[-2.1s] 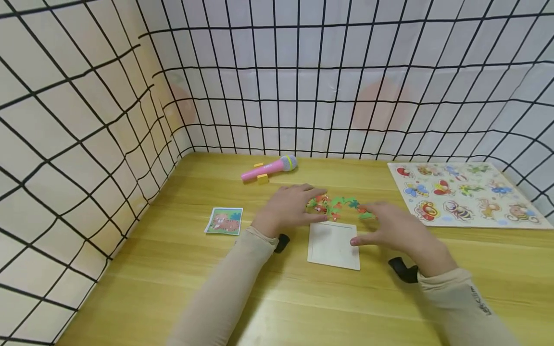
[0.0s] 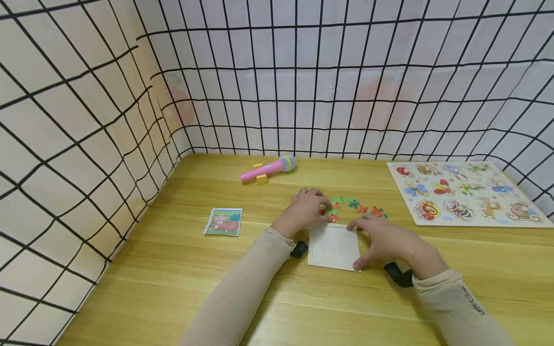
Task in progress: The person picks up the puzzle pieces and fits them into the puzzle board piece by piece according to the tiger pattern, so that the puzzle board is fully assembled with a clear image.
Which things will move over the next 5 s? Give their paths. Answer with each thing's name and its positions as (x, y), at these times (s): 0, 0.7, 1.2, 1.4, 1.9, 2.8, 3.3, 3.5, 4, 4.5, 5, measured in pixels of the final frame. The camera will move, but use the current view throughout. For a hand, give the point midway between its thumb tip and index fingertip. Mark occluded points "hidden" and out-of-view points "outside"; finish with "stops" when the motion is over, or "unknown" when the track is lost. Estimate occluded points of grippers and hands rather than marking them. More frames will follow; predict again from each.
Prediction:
green and orange corner puzzle piece: (334, 215) (333, 215) (328, 214) (325, 219) (320, 231) stops
left hand: (336, 214) (334, 215) (328, 213) (324, 220) (320, 231) stops
right hand: (352, 249) (352, 248) (352, 248) (352, 248) (351, 248) (352, 248) (351, 248) (351, 248) (352, 249) (352, 245) (348, 214)

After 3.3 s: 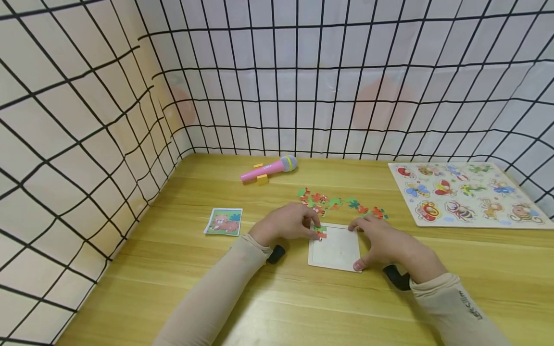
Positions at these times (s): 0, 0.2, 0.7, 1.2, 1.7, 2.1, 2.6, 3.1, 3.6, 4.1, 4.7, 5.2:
green and orange edge puzzle piece: (335, 202) (335, 202) (335, 202) (335, 202) (335, 202) (337, 202) (335, 203) (335, 204) (337, 206) (339, 210) (338, 228) (331, 231)
right hand: (352, 249) (352, 249) (352, 249) (352, 245) (348, 214) (339, 204) (338, 204) (341, 206) (342, 207) (347, 210) (346, 225) (340, 228)

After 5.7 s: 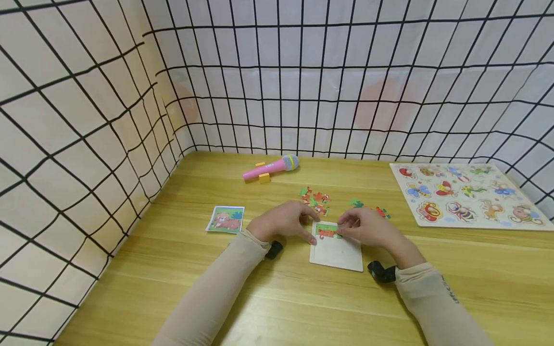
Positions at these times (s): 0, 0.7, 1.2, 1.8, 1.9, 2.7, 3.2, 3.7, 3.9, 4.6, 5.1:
right hand: (340, 229) (337, 233) (335, 233) (336, 233) (336, 233) (339, 230) (374, 214) (381, 212) (378, 211) (357, 201) (357, 204)

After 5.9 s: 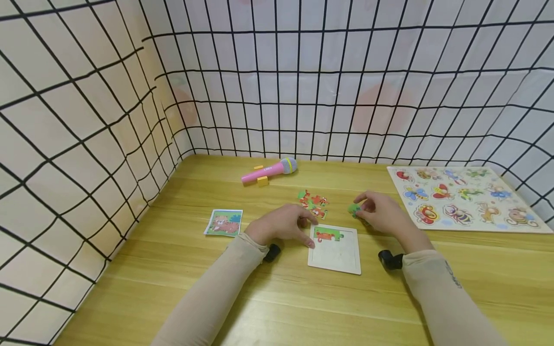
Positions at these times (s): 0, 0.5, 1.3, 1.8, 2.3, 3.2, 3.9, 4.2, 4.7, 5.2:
green and teal corner puzzle piece: (354, 210) (357, 215) (351, 235) (348, 238) stops
left hand: (319, 235) (319, 234) (319, 235) (319, 235) (319, 235) (320, 235) (318, 229) (319, 219) (330, 214) (329, 213)
right hand: (359, 208) (361, 214) (355, 231) (354, 233) stops

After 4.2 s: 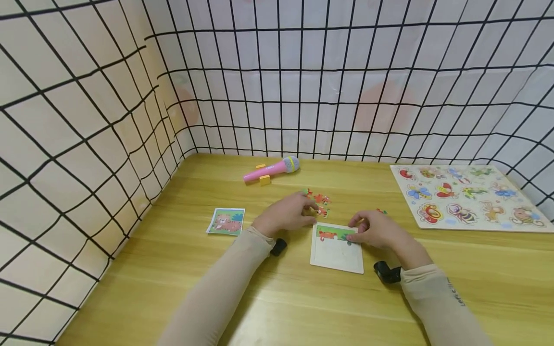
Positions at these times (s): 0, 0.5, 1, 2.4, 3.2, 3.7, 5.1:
tiger face puzzle piece: (322, 211) (322, 211) (323, 208) (315, 231) (324, 243) stops
left hand: (321, 218) (332, 213) (331, 212) (317, 231) (326, 245) stops

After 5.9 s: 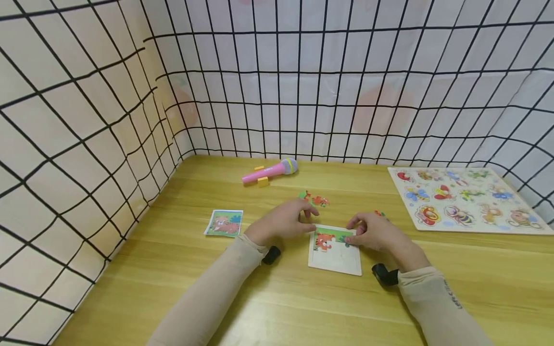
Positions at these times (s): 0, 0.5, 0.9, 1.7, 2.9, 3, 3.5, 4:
orange tiger body puzzle piece: (319, 201) (319, 201) (319, 202) (318, 201) (332, 247) stops
left hand: (320, 221) (326, 202) (327, 201) (325, 203) (334, 246) stops

